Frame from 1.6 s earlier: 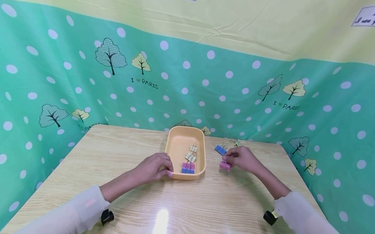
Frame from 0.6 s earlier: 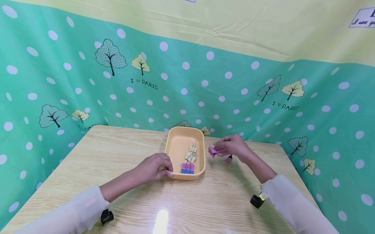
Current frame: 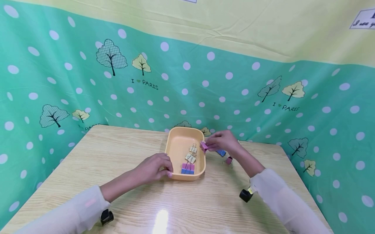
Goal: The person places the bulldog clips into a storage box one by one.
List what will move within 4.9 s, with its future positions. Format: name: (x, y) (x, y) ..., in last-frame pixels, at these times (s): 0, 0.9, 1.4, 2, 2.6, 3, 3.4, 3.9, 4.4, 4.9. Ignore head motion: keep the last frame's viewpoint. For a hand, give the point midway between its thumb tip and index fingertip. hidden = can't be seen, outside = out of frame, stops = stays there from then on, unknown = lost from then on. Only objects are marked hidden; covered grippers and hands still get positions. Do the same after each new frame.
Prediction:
pink bulldog clip: (204, 147) (194, 146) (192, 149) (190, 152) stops
right hand: (204, 141) (192, 140) (191, 139) (201, 139) (215, 142) (221, 148) (227, 156) (228, 166) (231, 165) (234, 158)

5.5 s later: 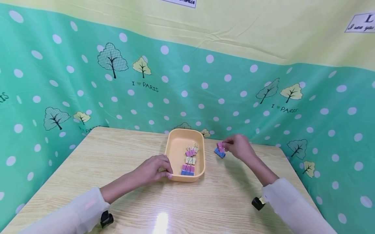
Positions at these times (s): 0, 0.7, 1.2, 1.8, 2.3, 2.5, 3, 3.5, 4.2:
pink bulldog clip: (221, 147) (195, 149) (181, 155) (176, 168) stops
right hand: (221, 146) (194, 146) (179, 153) (183, 153) (200, 148) (208, 147) (220, 145) stops

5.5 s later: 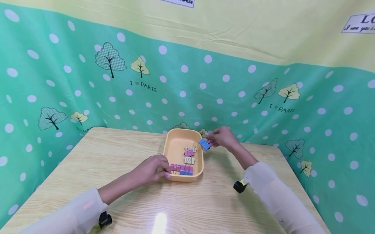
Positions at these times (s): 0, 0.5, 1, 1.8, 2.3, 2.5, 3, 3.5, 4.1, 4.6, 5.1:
blue bulldog clip: (204, 144) (190, 146) (177, 151) (172, 156) stops
cream bulldog clip: (242, 155) (242, 155) (242, 155) (242, 155) (242, 155) (242, 155) (242, 155) (242, 155) (240, 155) (241, 156) (231, 148)
right hand: (204, 138) (189, 139) (175, 146) (182, 145) (200, 143) (208, 143) (227, 145) (237, 149) (239, 154) (241, 154) (230, 145)

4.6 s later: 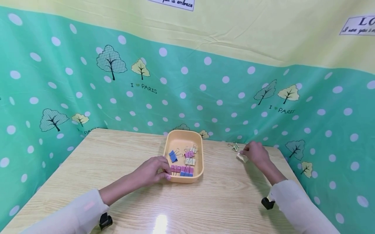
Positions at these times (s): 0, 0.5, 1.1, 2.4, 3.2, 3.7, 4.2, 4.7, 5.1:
cream bulldog clip: (241, 157) (231, 149) (206, 144) (181, 160) stops
cream bulldog clip: (236, 148) (236, 148) (236, 148) (236, 148) (236, 148) (236, 148) (230, 151) (225, 151) (216, 144)
right hand: (241, 155) (231, 146) (203, 141) (180, 150) (221, 138) (230, 143) (227, 147) (224, 146) (214, 139)

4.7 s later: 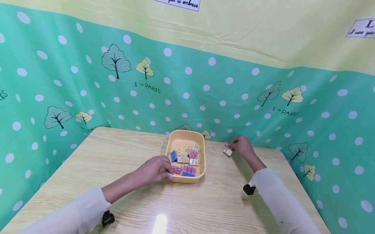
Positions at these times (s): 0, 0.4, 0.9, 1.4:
cream bulldog clip: (228, 152) (219, 145) (201, 141) (188, 144)
right hand: (226, 147) (216, 139) (197, 136) (183, 140)

